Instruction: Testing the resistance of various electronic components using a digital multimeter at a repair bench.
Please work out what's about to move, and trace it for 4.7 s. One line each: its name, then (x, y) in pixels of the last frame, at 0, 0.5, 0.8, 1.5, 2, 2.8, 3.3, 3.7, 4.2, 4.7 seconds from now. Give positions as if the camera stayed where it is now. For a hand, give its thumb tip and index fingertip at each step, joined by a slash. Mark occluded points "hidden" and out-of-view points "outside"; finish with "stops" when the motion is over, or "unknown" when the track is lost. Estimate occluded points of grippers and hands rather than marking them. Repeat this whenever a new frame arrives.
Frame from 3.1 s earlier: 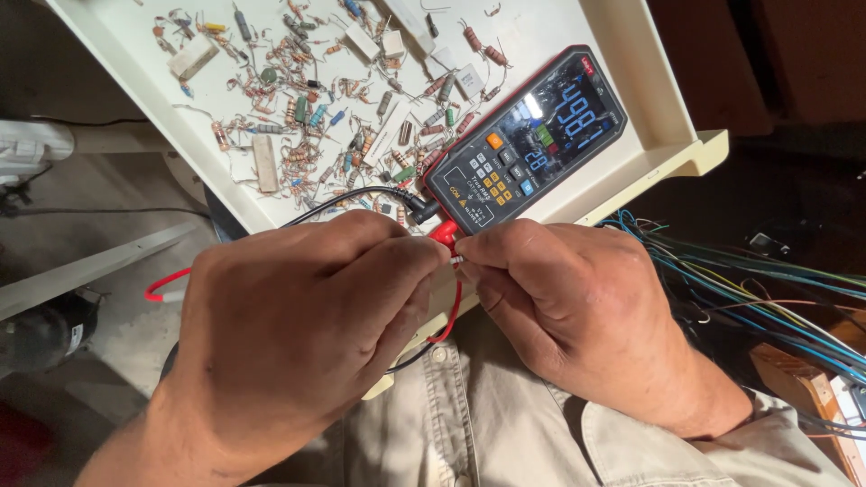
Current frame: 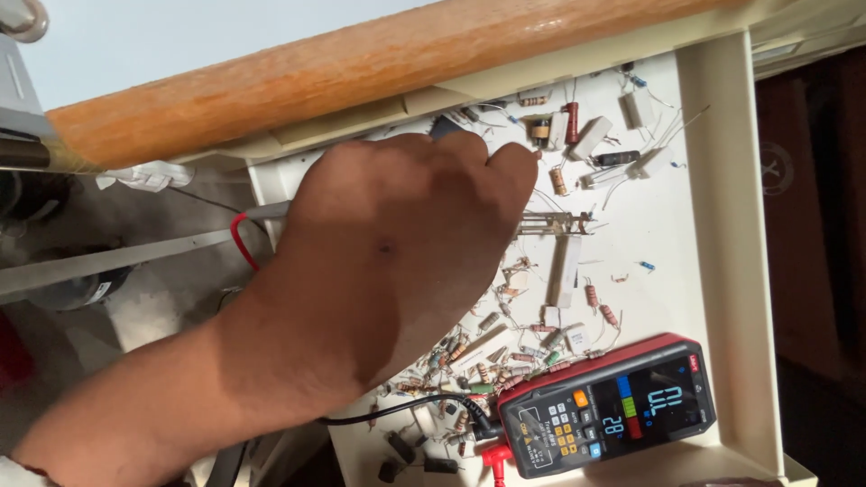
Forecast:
red multimeter test probe: (271, 211) (345, 175) (330, 185) (445, 390) outside hidden hidden hidden hidden hidden
large red-brown resistor: (571, 122) hidden hidden hidden outside outside outside outside stops
left hand: (402, 252)/(465, 214) (546, 158)/(538, 167) (468, 197)/(518, 199) (556, 316)/(503, 356) outside outside outside outside outside outside

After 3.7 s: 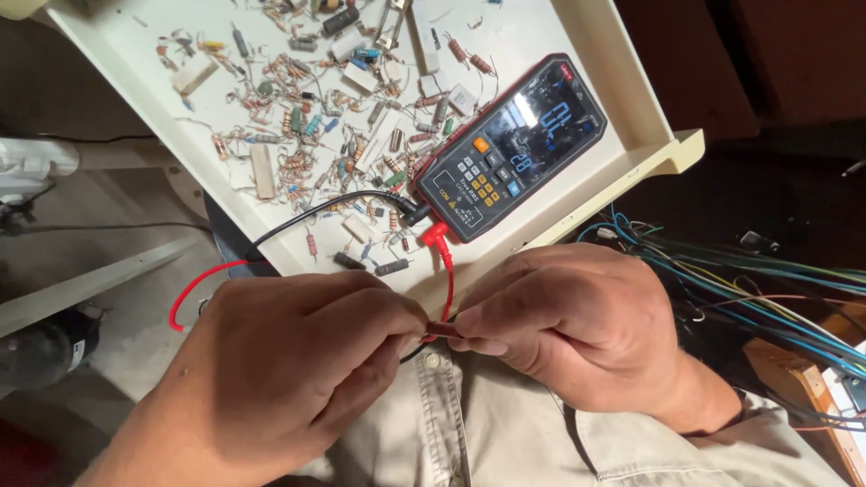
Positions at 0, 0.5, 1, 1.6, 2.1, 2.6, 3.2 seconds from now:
large red-brown resistor: (442, 329) (444, 327) (443, 327) (448, 324) (458, 318) (479, 292) (527, 263)
left hand: (402, 334)/(414, 331) (407, 335)/(414, 331) (410, 333)/(416, 329) (412, 332)/(417, 328) (404, 329)/(412, 332) (422, 310)/(444, 305) (475, 329)/(477, 253)
right hand: (489, 337)/(469, 326) (490, 335)/(476, 324) (483, 339)/(473, 325) (488, 332)/(473, 319) (515, 330)/(490, 315) (541, 306)/(499, 301) (571, 274)/(554, 267)

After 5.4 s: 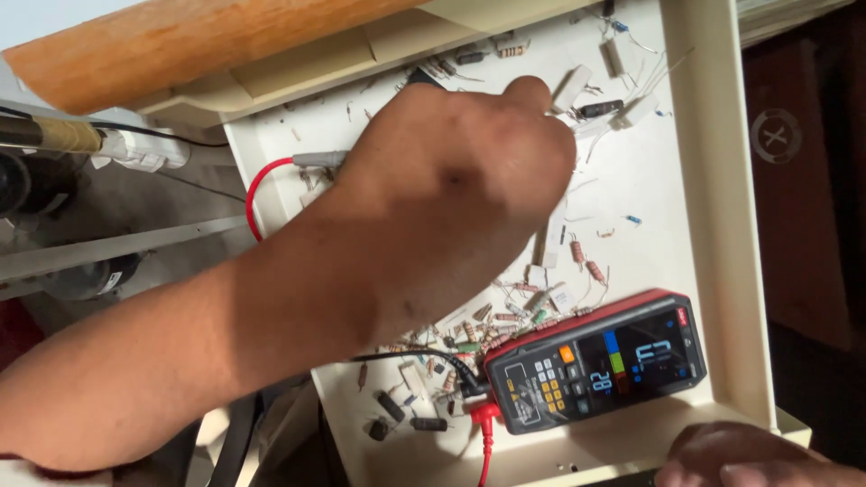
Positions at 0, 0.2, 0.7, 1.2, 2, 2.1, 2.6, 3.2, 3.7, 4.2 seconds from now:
red multimeter test probe: (319, 160) (293, 198) (422, 360) outside outside outside outside outside outside outside
tan banded resistor: hidden hidden hidden (512, 462) (525, 443) (529, 441) (538, 474) (527, 464) outside (502, 484)
left hand: (522, 151)/(495, 195) (464, 200)/(481, 224) (466, 363)/(471, 352) outside outside outside outside outside outside outside

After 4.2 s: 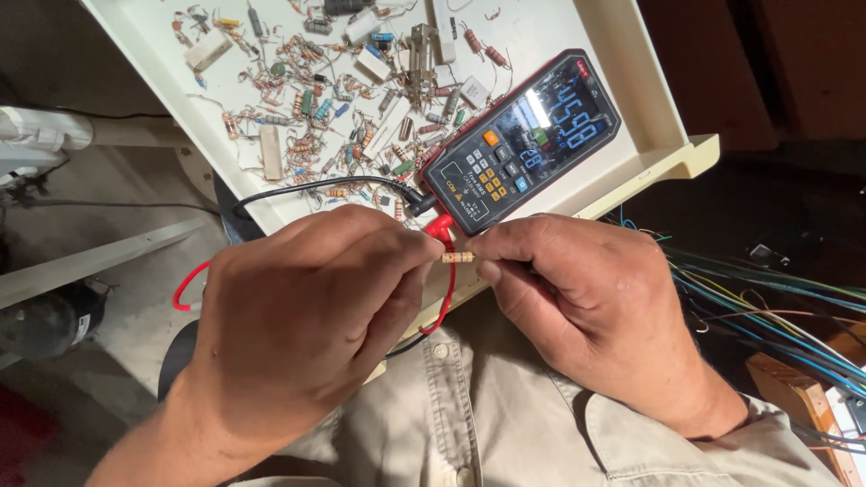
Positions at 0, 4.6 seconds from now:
red multimeter test probe: (195, 307) (141, 98)
left hand: (411, 261)/(424, 260) (343, 29)/(319, 21)
right hand: (488, 264)/(471, 255) (757, 171)/(774, 188)

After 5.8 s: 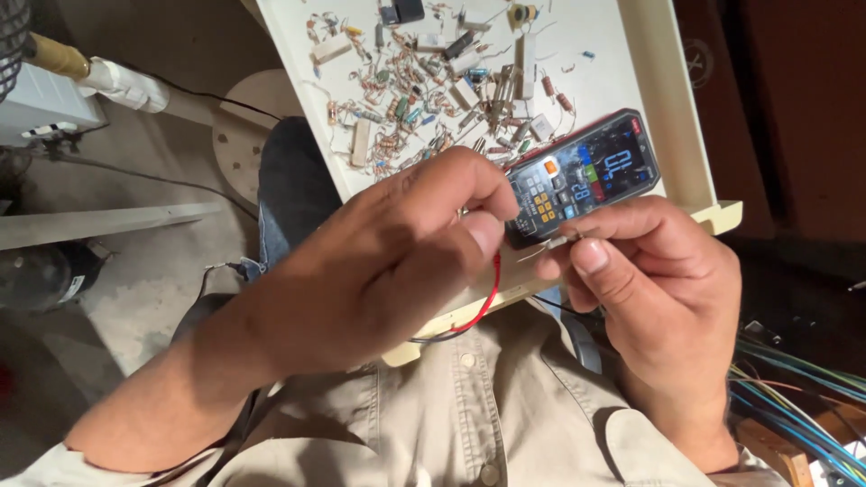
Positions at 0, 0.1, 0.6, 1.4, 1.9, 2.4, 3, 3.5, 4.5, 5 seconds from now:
red multimeter test probe: (460, 214) (436, 225) (330, 276) hidden hidden hidden hidden hidden (170, 197) (218, 136)
black multimeter test probe: (582, 331) (578, 336) (563, 340) hidden hidden hidden hidden hidden hidden hidden
small grey resistor: (556, 242) (560, 242) (567, 250) (550, 260) (515, 266) (509, 273) (505, 277) (517, 280) hidden hidden
left hand: (482, 229)/(494, 236) (475, 236)/(483, 258) (486, 276)/(524, 249) (499, 273)/(518, 264) (480, 274)/(485, 268) (471, 280)/(476, 273) (466, 282)/(472, 275) (477, 286)/(482, 279) (376, 167)/(373, 98) (402, 142)/(404, 126)
right hand: (577, 243)/(574, 235) (580, 246)/(579, 236) (595, 270)/(600, 248) (573, 283)/(585, 260) (544, 292)/(545, 263) (548, 302)/(538, 270) (543, 303)/(530, 275) (552, 307)/(539, 274) unknown

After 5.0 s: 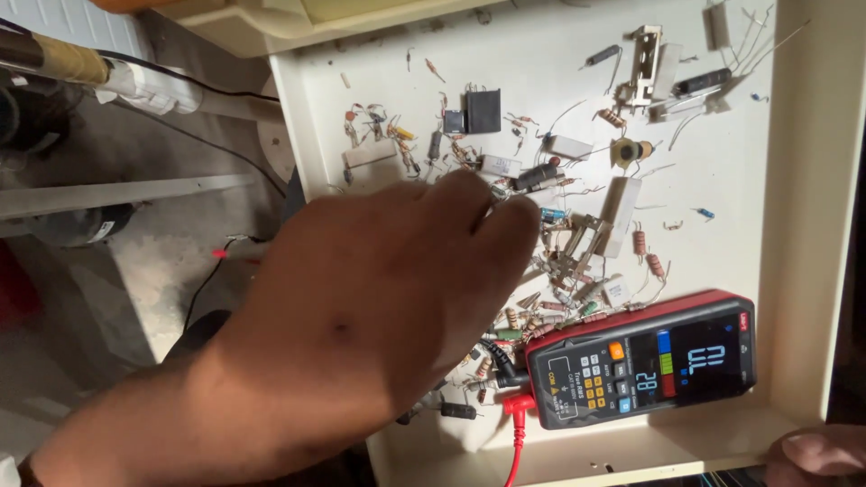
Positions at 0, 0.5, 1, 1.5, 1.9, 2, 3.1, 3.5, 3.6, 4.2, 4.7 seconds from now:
red multimeter test probe: (244, 253) (247, 248) (255, 236) (288, 209) (288, 214) (298, 221) (298, 234) (333, 195) (342, 198) (352, 356) outside
small grey-beige resistor: hidden hidden hidden hidden hidden hidden hidden hidden hidden (641, 456) (611, 453)
left hand: (472, 281)/(480, 266) (456, 275)/(465, 259) (463, 278)/(466, 268) (484, 273)/(484, 268) (444, 246)/(481, 248) (481, 270)/(508, 261) (470, 291)/(501, 283) (486, 266)/(494, 285) (482, 248)/(490, 270) (600, 445)/(582, 457) outside

